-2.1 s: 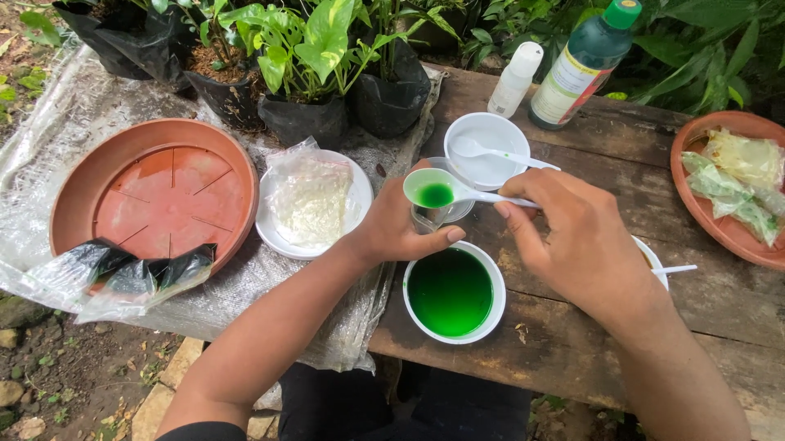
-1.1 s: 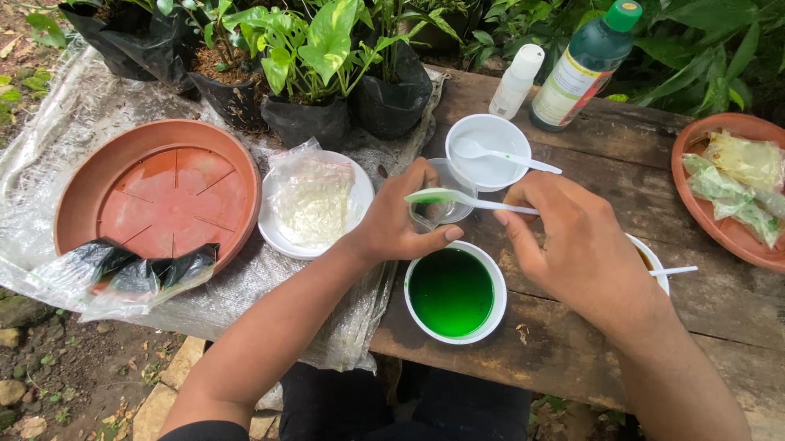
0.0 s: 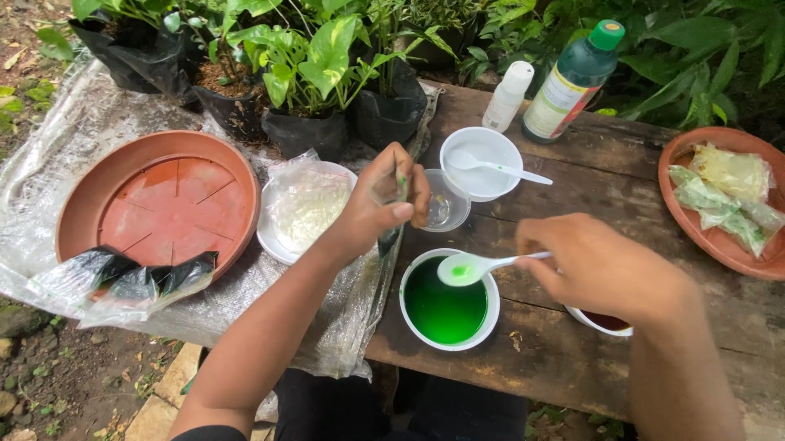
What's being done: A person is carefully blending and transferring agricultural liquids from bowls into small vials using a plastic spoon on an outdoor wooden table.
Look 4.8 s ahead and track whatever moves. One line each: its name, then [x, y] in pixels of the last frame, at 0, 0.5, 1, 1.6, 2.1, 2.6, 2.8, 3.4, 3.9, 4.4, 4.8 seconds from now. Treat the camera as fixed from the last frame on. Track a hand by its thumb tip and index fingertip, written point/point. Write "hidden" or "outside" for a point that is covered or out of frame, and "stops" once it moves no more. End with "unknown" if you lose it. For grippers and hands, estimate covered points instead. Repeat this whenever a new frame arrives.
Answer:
white plastic spoon with green residue: [491, 263] [468, 273] [468, 273] [473, 274] [474, 273] [474, 273] [475, 271] [508, 255] [476, 207] [471, 210] [468, 214]
small clear zip bag for green liquid: [394, 214] [426, 214] [425, 215] [423, 217] [422, 216] [422, 215] [423, 215] [423, 218] [423, 228] stops
left hand: [419, 208]/[403, 186] [456, 235]/[428, 205] [457, 234]/[426, 202] [454, 235]/[427, 205] [457, 240]/[426, 206] [456, 240]/[426, 206] [456, 240]/[427, 206] [455, 241]/[426, 208] [456, 245]/[452, 197] [452, 245]/[438, 209] [451, 245]/[426, 214]
right hand: [523, 264]/[533, 272] [492, 267]/[495, 265] [490, 267]/[496, 266] [492, 270]/[514, 272] [499, 265]/[506, 272] [497, 263]/[506, 267] [502, 261]/[509, 267] [535, 254]/[546, 264] [506, 214]/[509, 217] [498, 218]/[504, 220] [492, 222]/[504, 224]

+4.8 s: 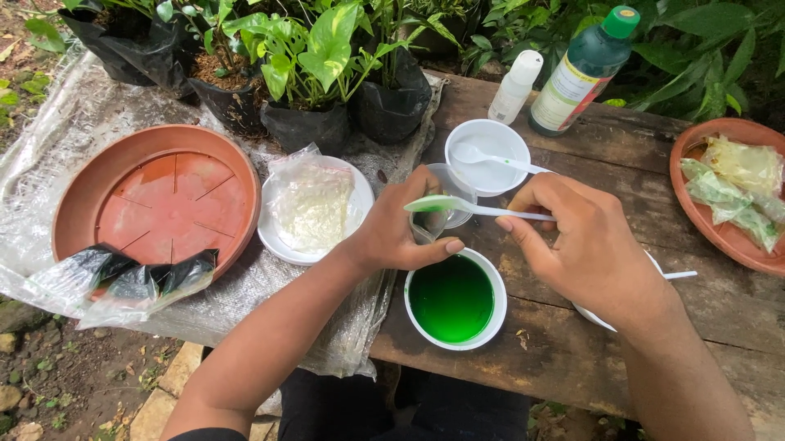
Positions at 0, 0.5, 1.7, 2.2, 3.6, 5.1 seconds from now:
white plastic spoon with green residue: [476, 209] [483, 209] [470, 317] stops
small clear zip bag for green liquid: [427, 223] [422, 222] [364, 343] [373, 354] [461, 349] [362, 297]
left hand: [461, 244]/[433, 210] [455, 241]/[441, 195] [394, 424]/[391, 313] [375, 425]/[381, 299] outside [399, 323]/[365, 284]
right hand: [503, 219]/[516, 221] [517, 218]/[520, 222] [358, 371]/[383, 336] [367, 385]/[372, 350] [478, 349]/[475, 338] [433, 315]/[451, 289]

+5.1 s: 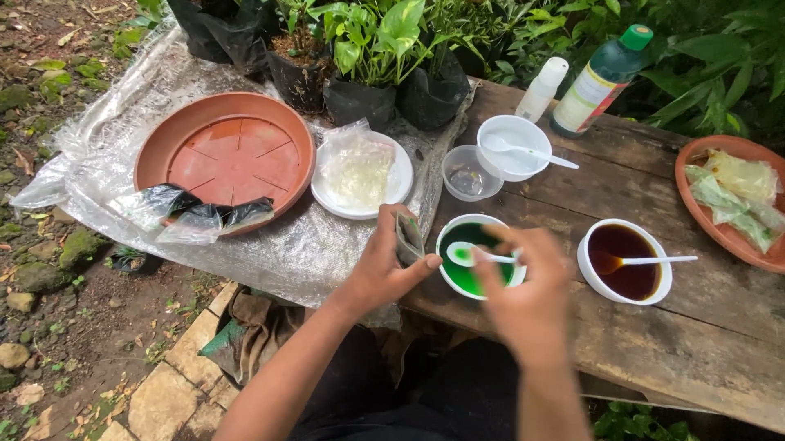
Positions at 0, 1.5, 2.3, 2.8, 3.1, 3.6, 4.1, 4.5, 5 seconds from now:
white plastic spoon with green residue: [486, 256] [500, 251] [501, 248] [509, 242] [511, 224] [476, 205] [466, 209] [475, 216] [508, 259]
small clear zip bag for green liquid: [408, 239] [429, 216] [431, 220] [431, 219] [431, 217] [429, 221] [425, 221] [423, 221] [398, 222]
left hand: [440, 260]/[410, 231] [452, 240]/[435, 212] [453, 242]/[435, 209] [453, 241]/[435, 210] [451, 238]/[435, 213] [452, 237]/[438, 205] [448, 237]/[438, 204] [447, 238]/[431, 204] [394, 217]/[414, 200]
right hand: [473, 251]/[489, 233] [516, 255]/[525, 255] [516, 248]/[525, 252] [526, 243]/[535, 247] [531, 230]/[542, 237] [498, 214]/[506, 208] [486, 220]/[498, 218] [493, 226]/[503, 228] [523, 273]/[528, 275]

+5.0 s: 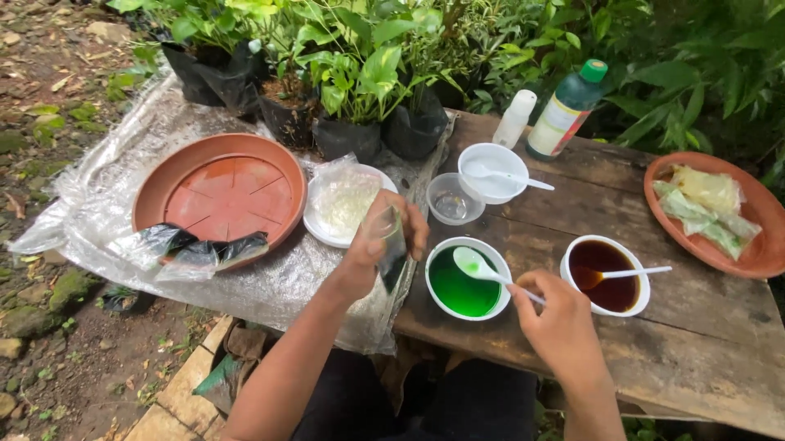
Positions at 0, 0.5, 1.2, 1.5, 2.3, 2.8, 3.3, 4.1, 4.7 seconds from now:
white plastic spoon with green residue: [497, 277] [488, 282] [485, 279] [484, 279] [487, 275] [491, 244] [464, 234] [456, 239] [478, 241]
small clear zip bag for green liquid: [390, 247] [372, 274] [422, 226] [419, 229] [424, 238] stops
left hand: [386, 243]/[404, 227] [349, 270]/[405, 258] [445, 243]/[425, 223] [441, 244]/[423, 223] [442, 258]/[424, 232] stops
right hand: [511, 289]/[517, 291] [505, 295]/[513, 300] [498, 285]/[507, 289] [496, 285]/[504, 290] [499, 281]/[507, 288] [505, 252]/[514, 258] [481, 246]/[488, 245] [473, 251]/[484, 252] [491, 251]/[500, 255]

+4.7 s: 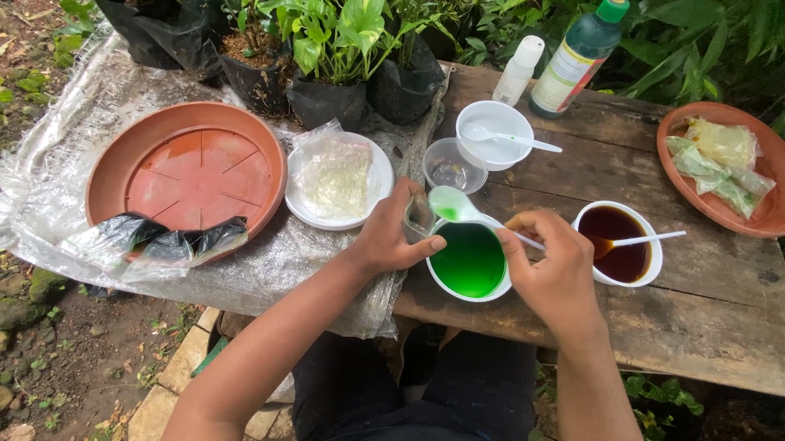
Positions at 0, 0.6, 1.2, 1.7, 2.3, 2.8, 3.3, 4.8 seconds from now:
white plastic spoon with green residue: [482, 218] [492, 251] [488, 251] [491, 249] [479, 207] [459, 219] [499, 228] [495, 248]
right hand: [497, 229]/[507, 233] [502, 252]/[520, 260] [498, 253]/[515, 261] [502, 253]/[520, 259] [489, 215]/[503, 219] [473, 229]/[489, 230] [507, 234]/[521, 247] [509, 251]/[518, 260]

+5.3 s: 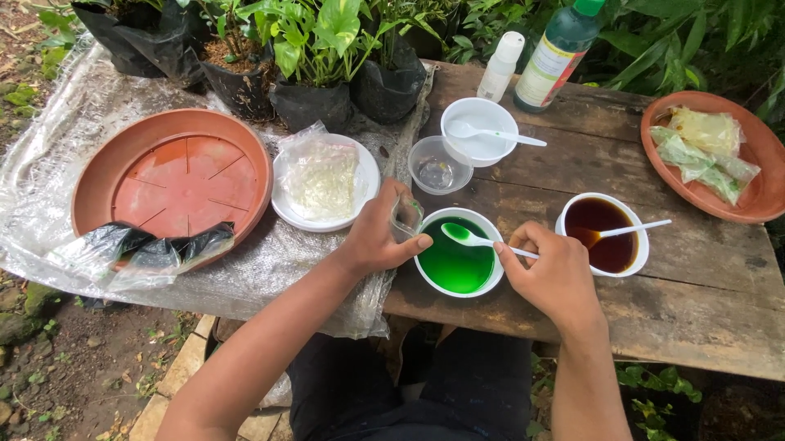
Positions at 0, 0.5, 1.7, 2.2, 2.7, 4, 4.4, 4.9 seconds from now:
white plastic spoon with green residue: [486, 243] [486, 220] [482, 218] [481, 247] [480, 246] [451, 218] [479, 205] [483, 231]
right hand: [501, 247]/[511, 255] [497, 228]/[513, 233] [488, 232]/[496, 230] [496, 249]/[496, 252] [494, 250]/[494, 252] [466, 229]/[480, 228] [486, 216]/[500, 214] [490, 223]/[506, 226]

